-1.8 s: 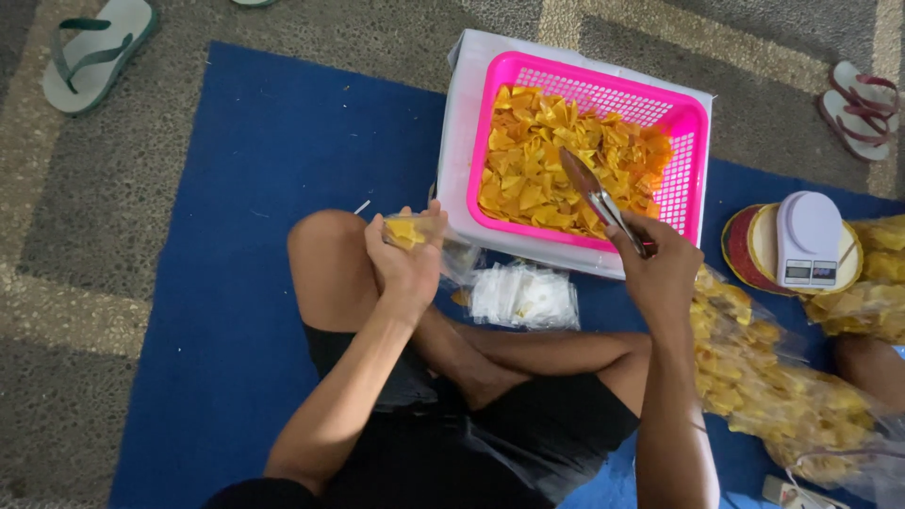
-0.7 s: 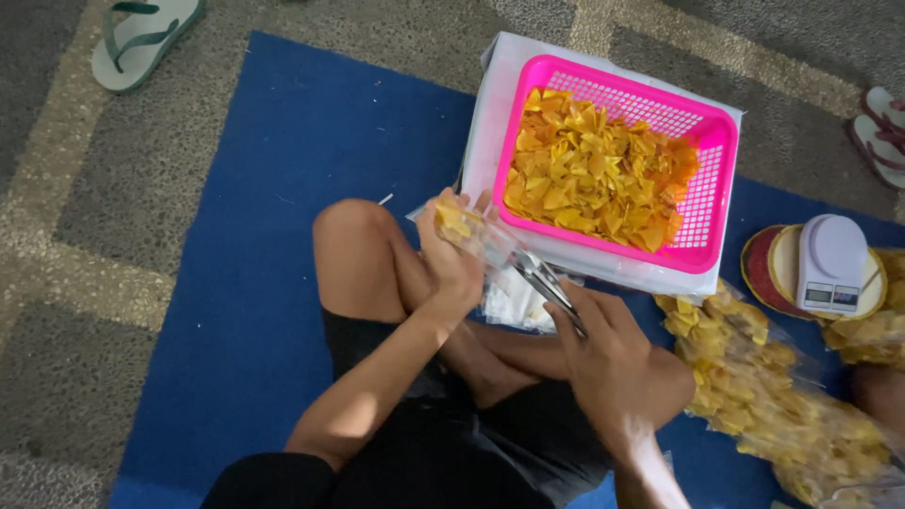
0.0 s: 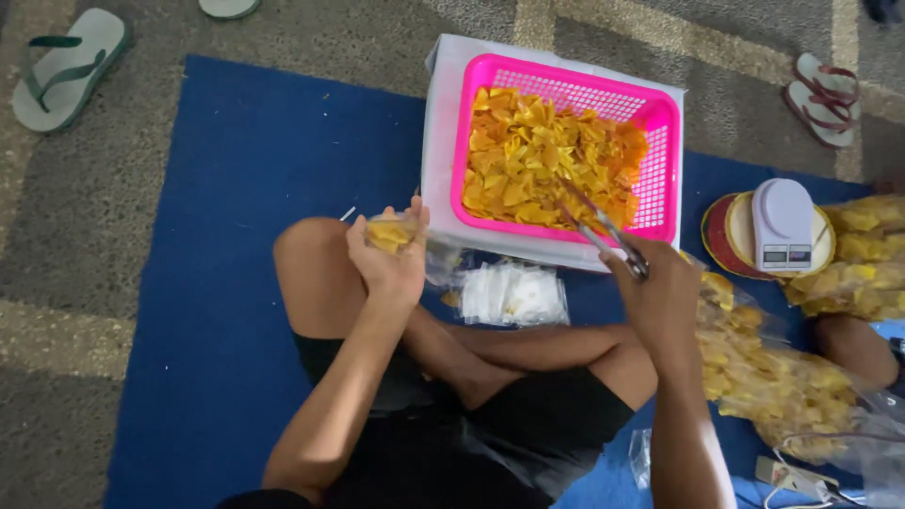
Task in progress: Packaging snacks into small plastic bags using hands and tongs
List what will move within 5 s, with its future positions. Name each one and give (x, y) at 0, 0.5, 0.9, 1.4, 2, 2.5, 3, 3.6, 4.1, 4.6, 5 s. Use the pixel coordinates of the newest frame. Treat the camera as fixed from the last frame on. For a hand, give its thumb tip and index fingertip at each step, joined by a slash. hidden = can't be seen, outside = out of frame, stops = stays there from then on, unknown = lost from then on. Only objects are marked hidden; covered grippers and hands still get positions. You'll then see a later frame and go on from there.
metal tongs: (601, 229) (589, 196) (597, 208) (565, 223) (526, 308) (501, 295) (574, 256) (523, 175) (533, 193) (521, 187) (510, 183)
small clear plastic bag of yellow chips: (394, 235) (406, 239) (401, 236) (407, 224) (415, 223) (434, 242) (393, 238) (398, 246) stops
left hand: (357, 216)/(385, 215) (369, 217)/(396, 215) (367, 212)/(394, 208) (369, 199)/(394, 199) (389, 204)/(406, 188) (400, 226)/(427, 210) (358, 222)/(385, 217) (363, 219)/(390, 221) stops
right hand: (603, 255)/(622, 241) (594, 221)/(608, 200) (599, 229)/(614, 220) (588, 266)/(598, 247) (546, 335)/(552, 303) (523, 325)/(529, 286) (581, 291)/(599, 254) (524, 196)/(536, 174) (544, 220)/(555, 193) (533, 210)/(541, 194) (525, 211)/(532, 184)

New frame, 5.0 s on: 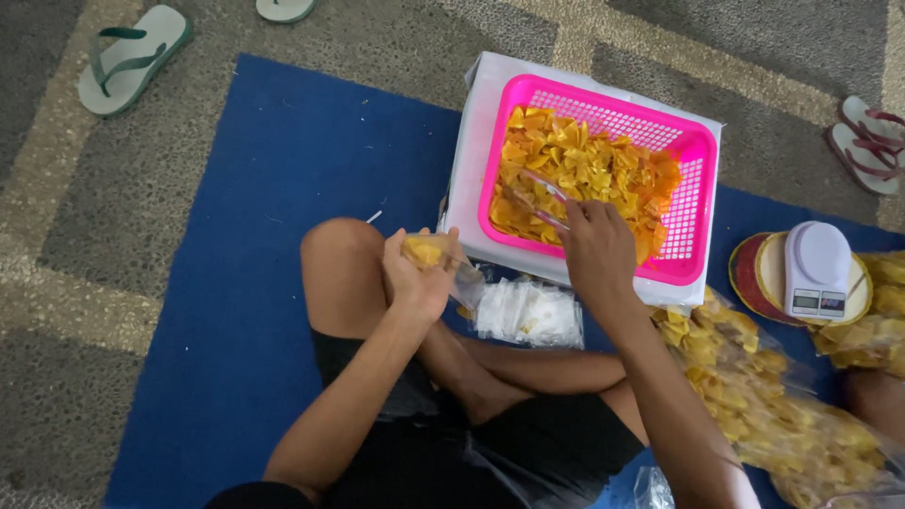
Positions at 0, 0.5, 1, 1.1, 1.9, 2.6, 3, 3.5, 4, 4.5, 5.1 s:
metal tongs: (546, 202) (567, 204) (607, 248) (600, 282) (521, 283) (575, 304) (586, 254) (557, 226) (598, 213) (611, 215) (558, 300)
small clear plastic bag of yellow chips: (430, 253) (425, 251) (433, 227) (439, 223) (460, 240) (410, 225) (417, 224) (420, 231) (417, 234) (429, 222) (459, 223)
left hand: (401, 226)/(422, 230) (395, 226)/(417, 229) (403, 205)/(426, 198) (409, 201)/(431, 194) (441, 234)/(456, 205) (375, 210)/(397, 199) (380, 196)/(406, 184) (387, 202)/(408, 193) (385, 205)/(406, 195) (395, 197)/(424, 190) (425, 202)/(451, 198)
right hand: (558, 231)/(568, 206) (573, 226)/(586, 211) (635, 285)/(640, 263) (630, 324)/(632, 291) (545, 322)/(554, 291) (589, 339)/(606, 303) (588, 278)/(603, 254) (574, 245)/(580, 220) (613, 237)/(622, 222) (629, 248)/(644, 235) (589, 344)/(595, 307)

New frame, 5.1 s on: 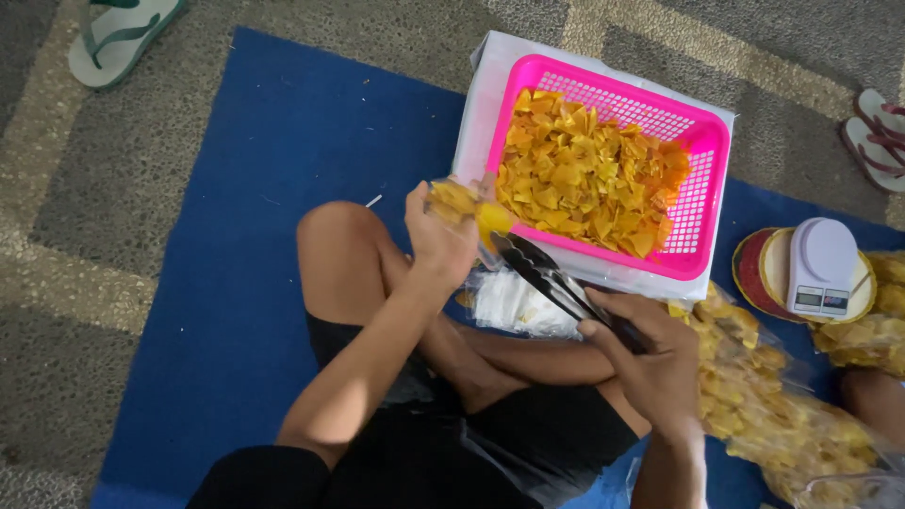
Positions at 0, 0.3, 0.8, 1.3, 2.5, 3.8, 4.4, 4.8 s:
metal tongs: (559, 287) (572, 300) (527, 281) (518, 280) (625, 216) (600, 273) (578, 304) (566, 306)
small clear plastic bag of yellow chips: (458, 206) (455, 211) (465, 218) (455, 229) (409, 204) (450, 206) stops
left hand: (424, 184)/(451, 181) (421, 187)/(446, 192) (439, 195)/(461, 174) (421, 204)/(451, 206) (357, 184)/(397, 163) (409, 186)/(442, 178) (401, 192)/(433, 177) (403, 194)/(431, 184)
right hand: (588, 332)/(596, 294) (589, 340)/(599, 302) (562, 325)/(571, 294) (552, 325)/(566, 292) (630, 238)/(649, 226) (625, 327)/(636, 291) (592, 347)/(611, 317) (581, 352)/(600, 320)

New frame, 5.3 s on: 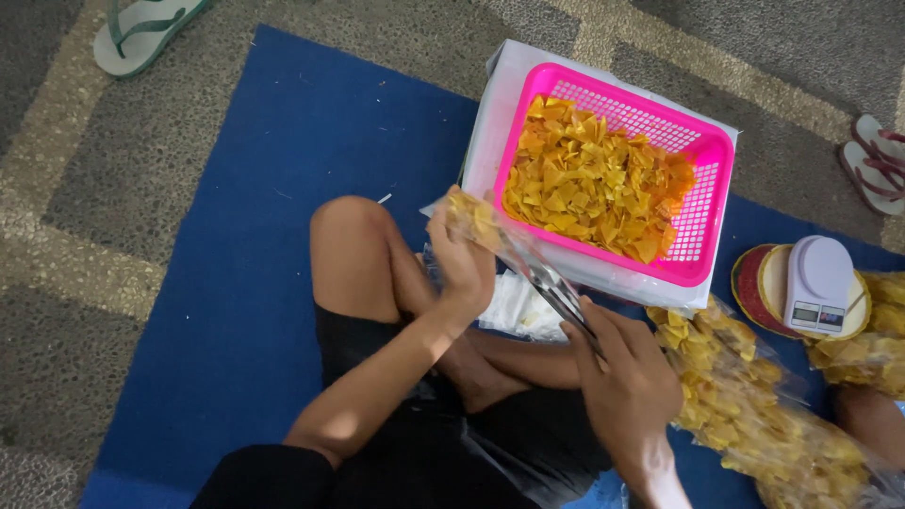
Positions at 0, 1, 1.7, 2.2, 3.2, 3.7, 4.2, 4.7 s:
metal tongs: (553, 291) (630, 242) (597, 206) (615, 222) (570, 314) (547, 299) (531, 307) (538, 307)
small clear plastic bag of yellow chips: (475, 222) (439, 228) (439, 230) (442, 223) (466, 219) (472, 224) (475, 225) (461, 216)
left hand: (443, 211)/(462, 184) (400, 203)/(430, 202) (401, 203)/(429, 202) (401, 195)/(431, 194) (425, 206)/(450, 192) (446, 215)/(466, 189) (444, 214)/(468, 189) (430, 202)/(455, 175)
right hand: (575, 325)/(589, 302) (628, 268)/(650, 256) (604, 231)/(616, 217) (621, 250)/(637, 238) (582, 347)/(596, 320) (569, 322)/(579, 302) (544, 337)/(557, 310) (558, 342)/(567, 315)

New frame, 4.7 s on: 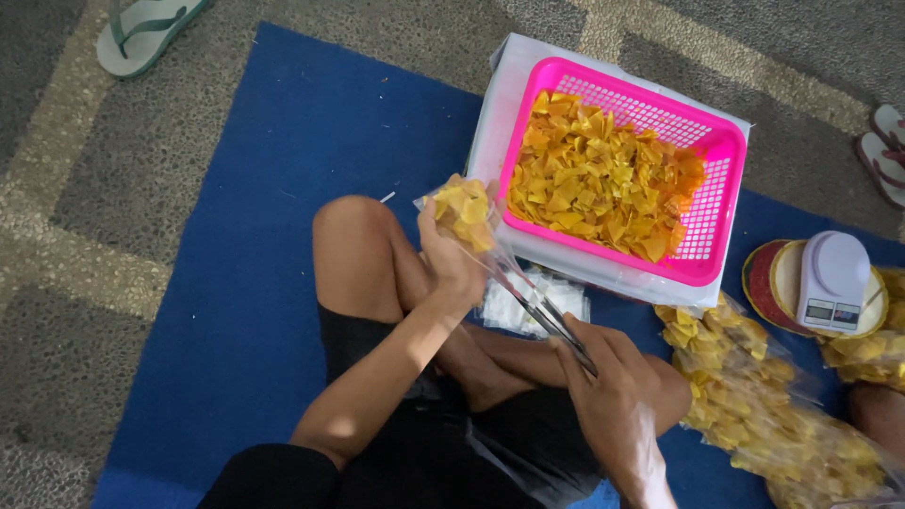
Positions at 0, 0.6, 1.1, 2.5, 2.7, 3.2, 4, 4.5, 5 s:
metal tongs: (542, 311) (579, 324) (617, 355) (652, 386) (661, 394) (666, 393) (728, 337) (728, 276) (696, 245)
small clear plastic bag of yellow chips: (465, 216) (451, 215) (493, 250) (549, 399) (557, 400) (565, 383) (593, 258) (595, 212) (594, 210)
left hand: (433, 203)/(459, 175) (403, 197)/(433, 186) (461, 227)/(485, 210) (520, 353)/(538, 363) (540, 355)/(546, 365) (559, 352)/(571, 333) (570, 220)/(593, 206) (567, 190)/(598, 183) (561, 183)/(598, 178)
right hand: (562, 347)/(571, 321) (579, 369)/(611, 323) (634, 398)/(612, 351) (596, 439)/(613, 411) (599, 435)/(620, 405) (610, 416)/(634, 395) (736, 366)/(692, 336) (726, 295)/(760, 270) (702, 266)/(715, 242)

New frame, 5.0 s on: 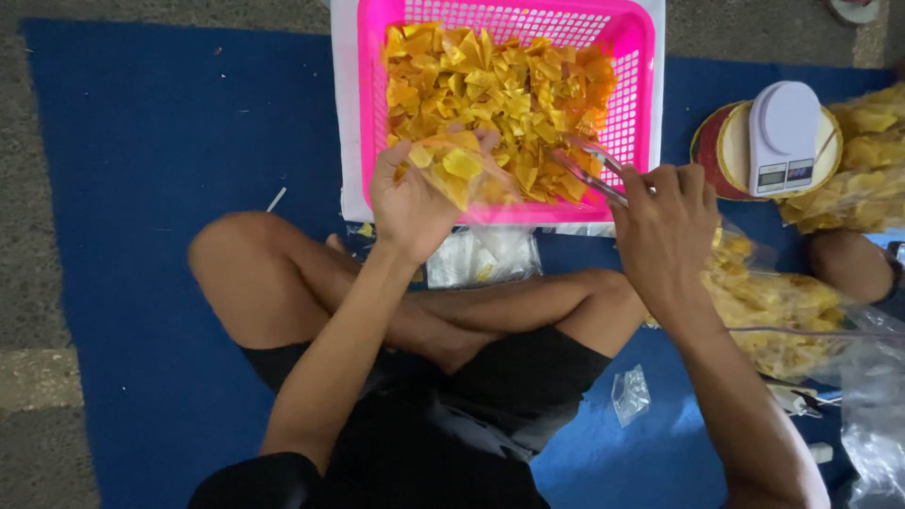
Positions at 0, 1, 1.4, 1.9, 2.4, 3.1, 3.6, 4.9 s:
metal tongs: (604, 174) (603, 314) (547, 296) (485, 256) (507, 263) (614, 213) (608, 208) (545, 276)
small clear plastic bag of yellow chips: (460, 170) (454, 176) (451, 188) (451, 176) stops
left hand: (406, 146)/(454, 125) (415, 154)/(436, 121) (410, 159)/(430, 124) (411, 148)/(436, 120) (409, 147)/(431, 125) (410, 139)/(440, 118) stops
right hand: (615, 198)/(624, 166) (616, 356)/(638, 317) (565, 323)/(577, 297) (507, 284)/(516, 269) (515, 289)/(534, 269) (619, 242)/(638, 216) (611, 228)/(631, 211) (549, 295)/(561, 269)

